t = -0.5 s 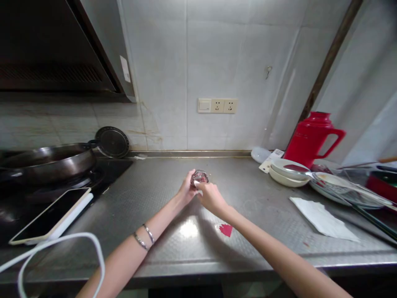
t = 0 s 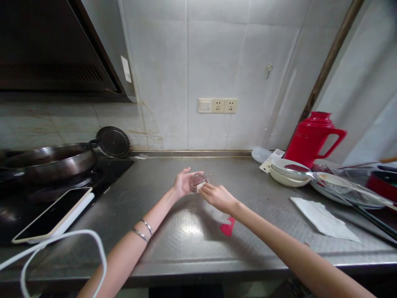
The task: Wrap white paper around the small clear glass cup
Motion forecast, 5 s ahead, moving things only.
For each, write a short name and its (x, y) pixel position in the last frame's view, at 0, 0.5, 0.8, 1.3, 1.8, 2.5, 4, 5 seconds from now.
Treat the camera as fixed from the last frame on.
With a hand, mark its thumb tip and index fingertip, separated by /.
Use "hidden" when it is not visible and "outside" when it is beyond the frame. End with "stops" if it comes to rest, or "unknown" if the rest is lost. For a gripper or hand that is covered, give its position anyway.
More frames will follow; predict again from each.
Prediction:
left hand: (192, 169)/(203, 174) (198, 170)/(204, 176) (195, 168)/(204, 171) (201, 173)/(206, 178) (197, 171)/(203, 172) stops
right hand: (205, 194)/(202, 195) (204, 193)/(200, 193) (199, 189)/(197, 190) (208, 194)/(205, 195) (198, 193)/(196, 195) (199, 195)/(196, 195) (210, 197)/(200, 197) (197, 194)/(194, 194)

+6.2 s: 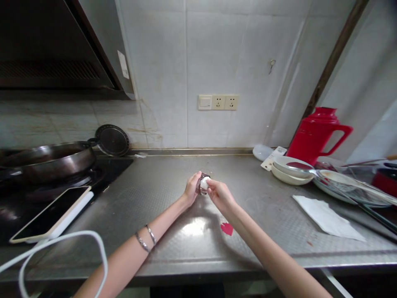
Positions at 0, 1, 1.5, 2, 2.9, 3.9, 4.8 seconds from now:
small clear glass cup: (202, 183) (200, 190) (203, 187) (199, 189) hidden (199, 183) (193, 182)
small piece of white paper: (204, 183) (201, 188) (200, 187) (200, 187) (199, 188) (207, 176) (192, 174)
left hand: (201, 171)/(206, 177) (204, 178)/(206, 192) (201, 174)/(210, 184) (203, 173)/(208, 185) unknown
right hand: (206, 181)/(202, 184) (206, 193)/(206, 196) (205, 194)/(207, 202) (207, 194)/(204, 193) (201, 194)/(204, 197) (212, 176)/(209, 178) (195, 179)/(189, 175)

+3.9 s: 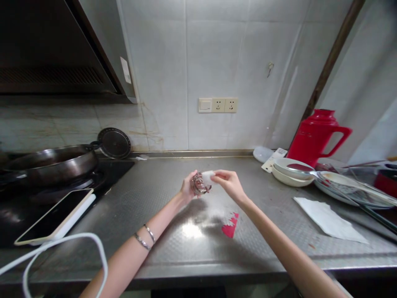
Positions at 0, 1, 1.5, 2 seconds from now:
small clear glass cup: (200, 185) (194, 184) (190, 181) (193, 189)
small piece of white paper: (208, 178) (192, 176) (190, 186) (203, 170)
left hand: (197, 171)/(208, 177) (190, 175)/(196, 177) (186, 173)/(193, 174) (194, 178)/(202, 184)
right hand: (212, 178)/(210, 180) (196, 181)/(190, 177) (198, 192)/(187, 191) (210, 176)/(203, 171)

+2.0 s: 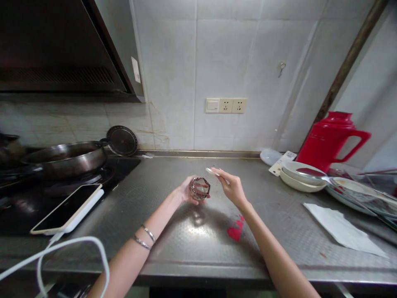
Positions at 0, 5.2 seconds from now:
small piece of white paper: (210, 171) (201, 180)
right hand: (217, 177)/(210, 172) (211, 184)/(202, 180)

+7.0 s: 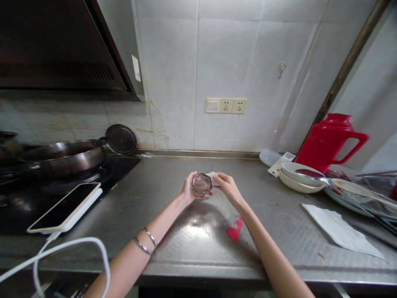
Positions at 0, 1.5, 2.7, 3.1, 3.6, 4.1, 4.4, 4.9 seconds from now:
small piece of white paper: (212, 177) (212, 172) (212, 171) (204, 179) (211, 174) (211, 175) (210, 176) (212, 173)
left hand: (197, 172)/(207, 178) (214, 189)/(203, 172) (206, 197)/(204, 174) (207, 199)/(208, 175) (211, 201)/(208, 173) (213, 201)/(208, 174) stops
right hand: (212, 177)/(209, 178) (212, 175)/(209, 174) (215, 178)/(207, 174) (208, 185)/(200, 178) (213, 177)/(206, 173) (217, 177)/(209, 173) (211, 179)/(204, 177) (214, 176)/(208, 174)

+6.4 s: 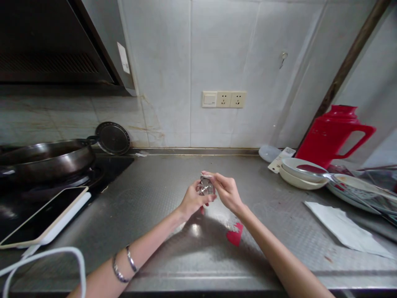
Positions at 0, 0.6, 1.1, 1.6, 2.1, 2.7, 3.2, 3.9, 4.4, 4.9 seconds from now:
small piece of white paper: (206, 175) (210, 172) (210, 175) (209, 177) (204, 178) (205, 176) (204, 184) (213, 177) (209, 172) (213, 170)
left hand: (217, 196)/(210, 187) (216, 195)/(208, 185) (215, 194)/(208, 187) (213, 190)/(207, 183) (213, 193)/(208, 185) (215, 192)/(207, 184) (212, 190)/(206, 184) (209, 183)/(207, 181) (207, 180)/(209, 185) (211, 199)/(197, 166)
right hand: (211, 179)/(202, 176) (215, 174)/(208, 174) (213, 177)/(206, 176) (214, 180)/(206, 179) (211, 187)/(200, 182) (212, 181)/(203, 177) (212, 183)/(203, 181) (221, 175)/(213, 177) (209, 183)/(205, 170) (205, 183)/(207, 171)

